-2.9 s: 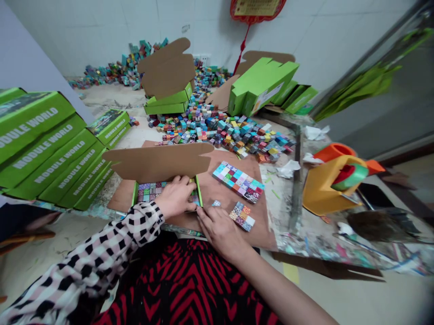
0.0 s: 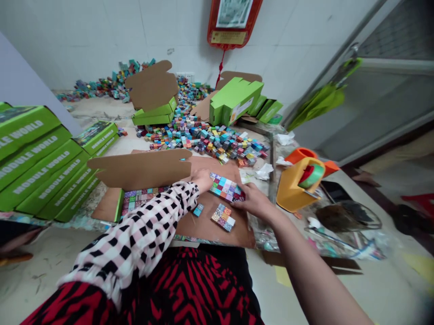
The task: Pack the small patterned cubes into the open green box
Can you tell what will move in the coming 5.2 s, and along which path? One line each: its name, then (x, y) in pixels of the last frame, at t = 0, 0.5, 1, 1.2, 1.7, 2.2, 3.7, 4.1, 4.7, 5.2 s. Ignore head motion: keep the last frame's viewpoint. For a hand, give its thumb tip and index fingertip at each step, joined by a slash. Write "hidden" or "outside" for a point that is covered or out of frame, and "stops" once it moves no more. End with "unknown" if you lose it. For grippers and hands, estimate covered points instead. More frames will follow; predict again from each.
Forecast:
large slab of patterned cubes: (226, 188) (225, 186) (217, 187) (217, 187) (217, 187) (217, 187) (230, 187) (225, 191) (146, 199) (147, 200)
left hand: (222, 178)/(219, 173) (227, 202)/(231, 182) (161, 220)/(173, 210) (145, 204)/(151, 196) (149, 206)/(151, 196) (146, 202)/(150, 195) unknown
right hand: (233, 203)/(234, 188) (237, 200)/(239, 186) (205, 212)/(197, 204) (170, 208)/(166, 199) (154, 212)/(162, 197) (212, 197)/(207, 188) (237, 202)/(237, 185) (235, 209)/(235, 183) (173, 207)/(166, 190) (170, 209)/(164, 193)

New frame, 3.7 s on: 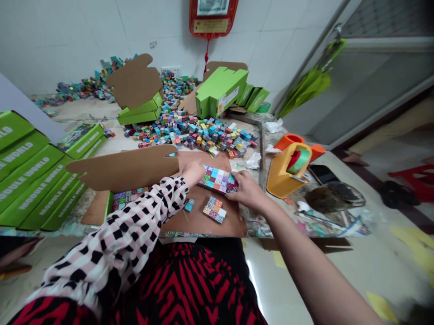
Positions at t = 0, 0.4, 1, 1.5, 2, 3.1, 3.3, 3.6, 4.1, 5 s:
large slab of patterned cubes: (218, 180) (211, 184) (135, 200) (137, 200) (135, 200) (136, 199) (135, 199) (136, 199) (134, 200) (131, 200)
right hand: (227, 194)/(227, 177) (224, 201)/(222, 175) (162, 205)/(155, 189) (161, 207)/(154, 192) (159, 202)/(150, 191) (155, 202)/(152, 196) (155, 203)/(152, 195) (156, 204)/(153, 198) (153, 205)/(151, 198) (149, 204)/(146, 197)

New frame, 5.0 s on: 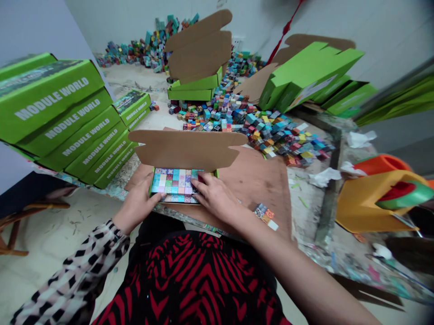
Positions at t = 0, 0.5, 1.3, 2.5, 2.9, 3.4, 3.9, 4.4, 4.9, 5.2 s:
short blue cube strip: hidden hidden (237, 205) (233, 204) (233, 206) (233, 204) (270, 184) (268, 195) stops
left hand: (163, 192)/(155, 171) (166, 191)/(160, 176) (179, 207)/(184, 199) (161, 206)/(167, 198) (162, 206)/(171, 199) (162, 207)/(172, 198) (167, 210)/(178, 203) (208, 233)/(221, 232) (258, 242)/(261, 209) (262, 239)/(259, 205)
right hand: (196, 192)/(191, 183) (200, 191)/(193, 183) (273, 201)/(266, 194) (234, 207)/(233, 202) (235, 207)/(237, 209) (236, 207)/(236, 207) (268, 192)/(266, 188) (286, 208)/(275, 202) (275, 227)/(264, 211) (272, 224)/(261, 204)

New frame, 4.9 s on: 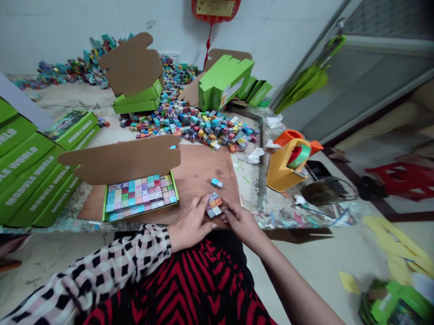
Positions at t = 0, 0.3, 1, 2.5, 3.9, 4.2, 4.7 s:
small square block of patterned cubes: (214, 205) (213, 205) (211, 207) (167, 184) stops
left hand: (212, 225)/(210, 196) (216, 221)/(210, 193) (210, 219)/(209, 190) (157, 198)/(162, 187) stops
right hand: (226, 208)/(218, 197) (222, 206)/(212, 191) (225, 198)/(224, 189) (166, 191)/(160, 180) (171, 186)/(169, 187) (170, 187)/(169, 188) (173, 188)/(175, 190)

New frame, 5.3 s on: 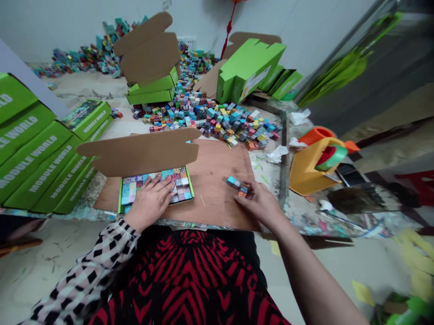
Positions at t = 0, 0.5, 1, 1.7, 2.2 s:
short orange and purple cube strip: (243, 191) (243, 178) (237, 179) (233, 184) (237, 185)
left hand: (172, 193)/(175, 184) (172, 193)/(175, 184) (172, 193)/(175, 183) (172, 194)/(175, 183) (173, 207)/(179, 197)
right hand: (238, 196)/(241, 182) (243, 182)/(236, 171) (247, 188)/(229, 173) (229, 186)/(229, 174) (223, 193)/(229, 176)

